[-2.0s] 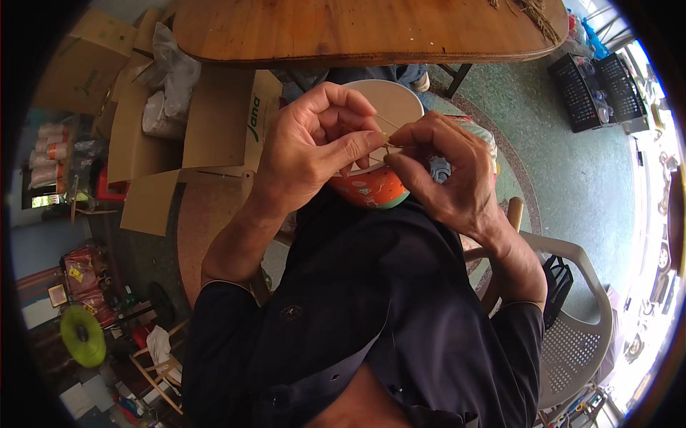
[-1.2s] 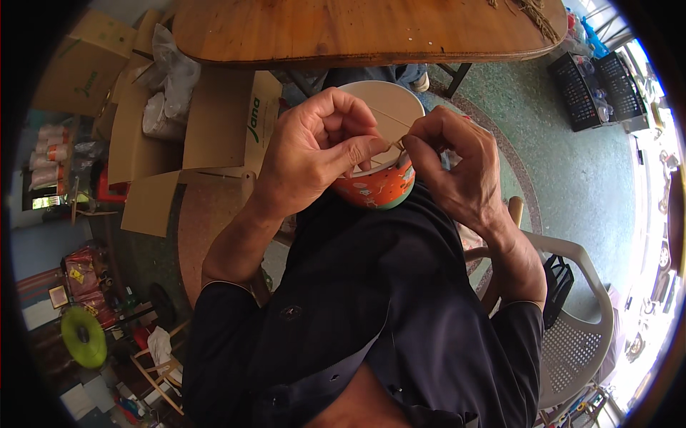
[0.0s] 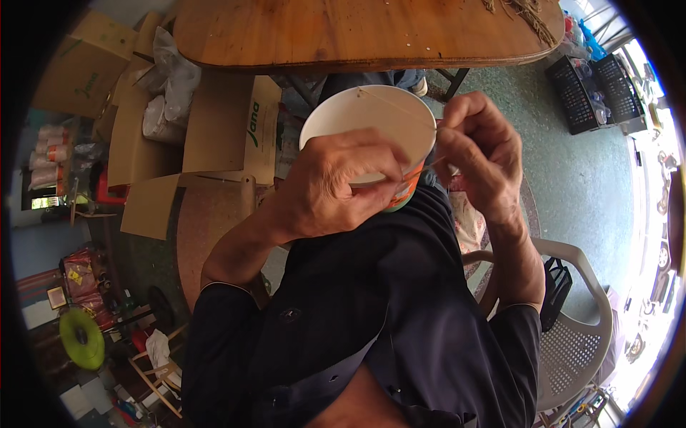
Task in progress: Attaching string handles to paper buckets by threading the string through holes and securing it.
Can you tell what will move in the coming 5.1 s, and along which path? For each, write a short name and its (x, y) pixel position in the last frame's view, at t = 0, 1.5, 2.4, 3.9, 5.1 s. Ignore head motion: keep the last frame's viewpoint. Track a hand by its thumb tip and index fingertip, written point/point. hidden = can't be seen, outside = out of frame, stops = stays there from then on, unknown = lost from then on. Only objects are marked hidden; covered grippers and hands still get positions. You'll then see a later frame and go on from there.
orange Halloween paper bucket: (370, 139) hidden hidden outside outside
left hand: (388, 178)/(394, 178) (255, 25)/(249, 13) (274, 10)/(262, 1) outside outside

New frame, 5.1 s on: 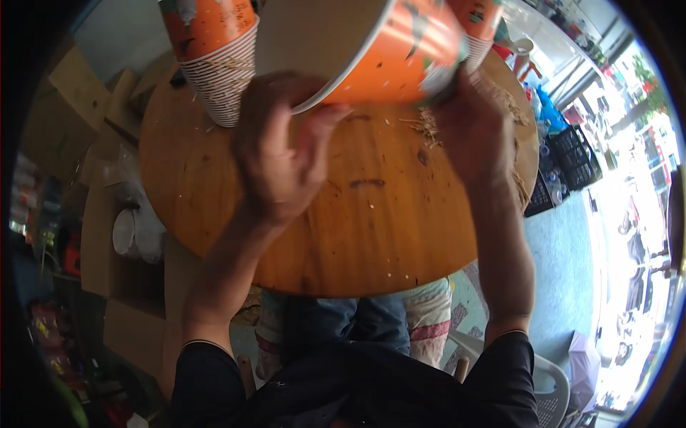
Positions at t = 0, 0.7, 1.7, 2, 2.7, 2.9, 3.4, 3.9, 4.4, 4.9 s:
orange Halloween paper bucket: (370, 51) (335, 171) (335, 171) (335, 171) (335, 171) (335, 171) (335, 171) (335, 171) (335, 171) (353, 243)
tan twine string: hidden hidden hidden hidden (484, 194) (480, 196) (422, 279) (404, 303) (389, 320) (407, 361)
left hand: (350, 114)/(314, 77) (344, 246)/(338, 223) (456, 202)/(469, 193) (447, 193)/(445, 184) (476, 208)/(469, 200) (472, 212)/(470, 207) (366, 338)/(370, 331) (395, 278)/(384, 259) (355, 276)/(339, 255) (342, 272)/(327, 246)
right hand: (462, 62)/(442, 58) (488, 187)/(494, 186) (453, 218)/(449, 219) (506, 163)/(502, 157) (495, 123)/(494, 115) (491, 119)/(488, 108) (488, 104)/(489, 93) (427, 259)/(397, 249) (387, 289)/(372, 291) (431, 338)/(416, 330)

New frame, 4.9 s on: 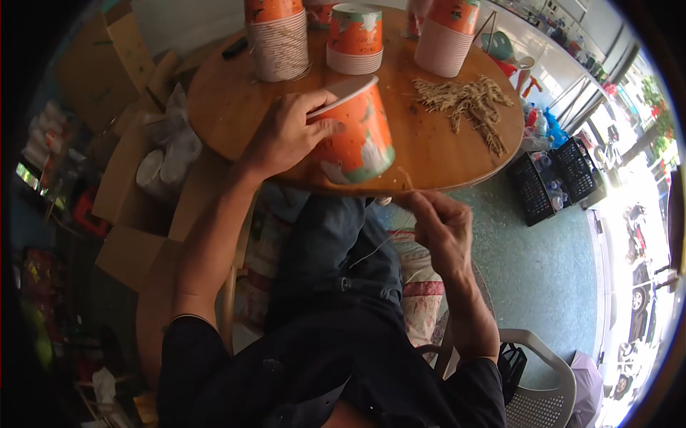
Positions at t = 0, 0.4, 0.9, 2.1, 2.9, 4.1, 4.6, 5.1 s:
orange Halloween paper bucket: (352, 131) (325, 259) (315, 263) (316, 261) (309, 256) (313, 257) (314, 261) (317, 262)
tan twine string: (391, 230) (372, 259) (346, 259) (341, 265) (353, 263) (355, 264) (347, 269) (353, 269)
left hand: (341, 128)/(333, 111) (298, 251)/(299, 240) (298, 270)/(297, 257) (324, 279)/(315, 269) (322, 274)/(319, 265) (331, 280)/(328, 270) (326, 268)/(342, 257) (338, 265)/(342, 269)
right hand: (412, 194)/(399, 195) (380, 241)/(373, 238) (350, 266)/(348, 261) (355, 272)/(350, 264) (360, 274)/(356, 269) (353, 279)/(355, 274) (358, 279)/(357, 274) (365, 265)/(363, 246)

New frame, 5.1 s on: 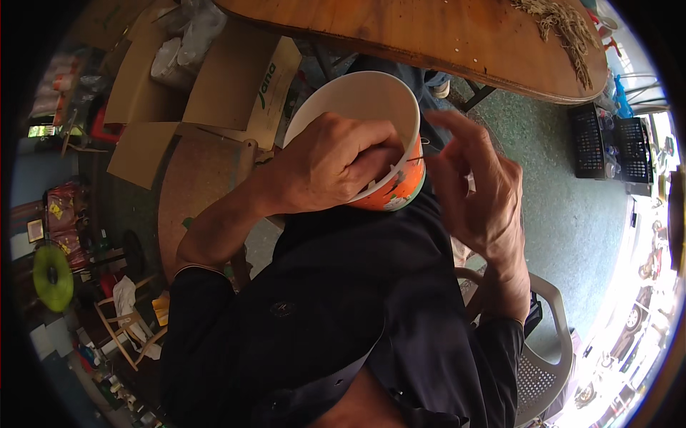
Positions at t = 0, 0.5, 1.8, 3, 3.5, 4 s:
orange Halloween paper bucket: (362, 141) (383, 147) (432, 151) (429, 132) (436, 138) (439, 139)
tan twine string: (414, 158) (410, 138) (474, 149) (455, 167) (462, 160) (464, 159)
left hand: (393, 149)/(397, 155) (392, 101)/(403, 108) (472, 173)/(458, 176) (449, 172)/(465, 159) (456, 152)/(463, 153) (466, 152)/(460, 144)
right hand: (432, 155)/(435, 129) (403, 159)/(400, 147) (511, 153)/(507, 147) (465, 175)/(459, 173) (468, 169)/(468, 159) (468, 170)/(468, 166)

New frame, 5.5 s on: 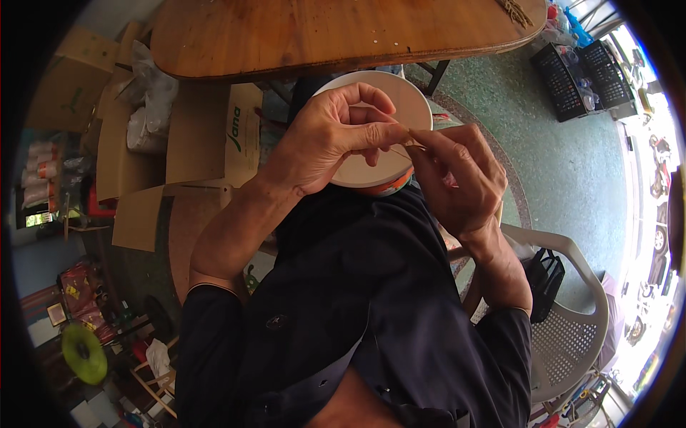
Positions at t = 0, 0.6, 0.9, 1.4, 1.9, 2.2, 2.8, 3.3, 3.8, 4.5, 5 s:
orange Halloween paper bucket: (373, 134) (373, 135) (370, 134) (363, 133) (367, 132) (387, 136) (383, 138) (358, 135) (342, 151) (343, 139) (304, 145)
tan twine string: (409, 144) (414, 146) (422, 143) (421, 137) (417, 150) (471, 165) (485, 125) (434, 122) (348, 150) (319, 143) (319, 143)
left hand: (400, 126)/(393, 109) (407, 133)/(394, 117) (402, 133)/(397, 120) (397, 119)/(405, 122) (404, 153)/(404, 145) (409, 173)/(408, 169) (361, 144)/(371, 130) (285, 131)/(296, 139) (261, 134)/(266, 150) (291, 128)/(305, 130) (352, 184)/(370, 166)
right hand: (416, 148)/(419, 130) (426, 146)/(428, 138) (441, 132)/(436, 136) (452, 123)/(442, 132) (428, 152)/(428, 156) (550, 146)/(526, 155) (601, 144)/(602, 112) (590, 123)/(587, 106) (574, 120)/(580, 91) (396, 98)/(402, 144) (384, 119)/(380, 113)

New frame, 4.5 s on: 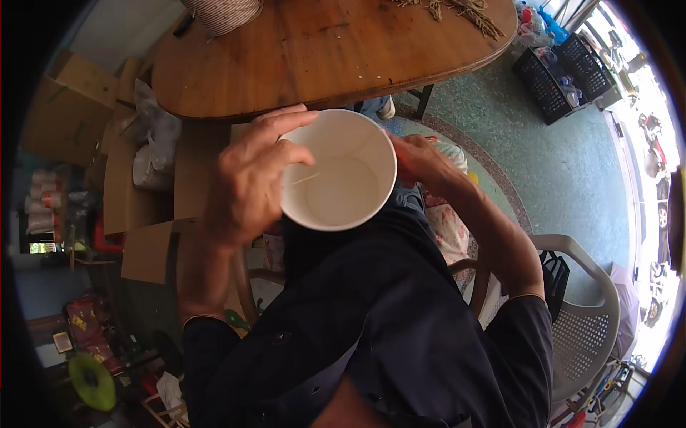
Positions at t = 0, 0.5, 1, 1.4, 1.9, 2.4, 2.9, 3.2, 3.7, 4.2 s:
orange Halloween paper bucket: (338, 169) (303, 177) (309, 191) (315, 210) (316, 212) (314, 210) (315, 210) (311, 214) (332, 189) (333, 187)
tan twine string: (316, 174) (316, 174) (329, 171) (338, 168) (350, 164) (372, 159) (377, 160) (376, 161) (409, 82) (335, 183)
left hand: (291, 163)/(303, 164) (349, 210)/(363, 191) (275, 163)/(289, 140) (289, 172)/(303, 159) (303, 179)/(311, 170) (297, 172)/(303, 164) (299, 179)/(301, 175) (302, 194)/(305, 170) (336, 210)/(334, 198) (337, 205)/(342, 176)
right hand: (383, 128)/(392, 169) (374, 148)/(369, 142) (365, 150)/(364, 155) (366, 154)/(365, 147) (360, 168)/(359, 149) (393, 154)/(391, 147) (405, 185)/(397, 180) (402, 183)/(399, 180) (486, 71)/(467, 58) (372, 195)/(372, 191)

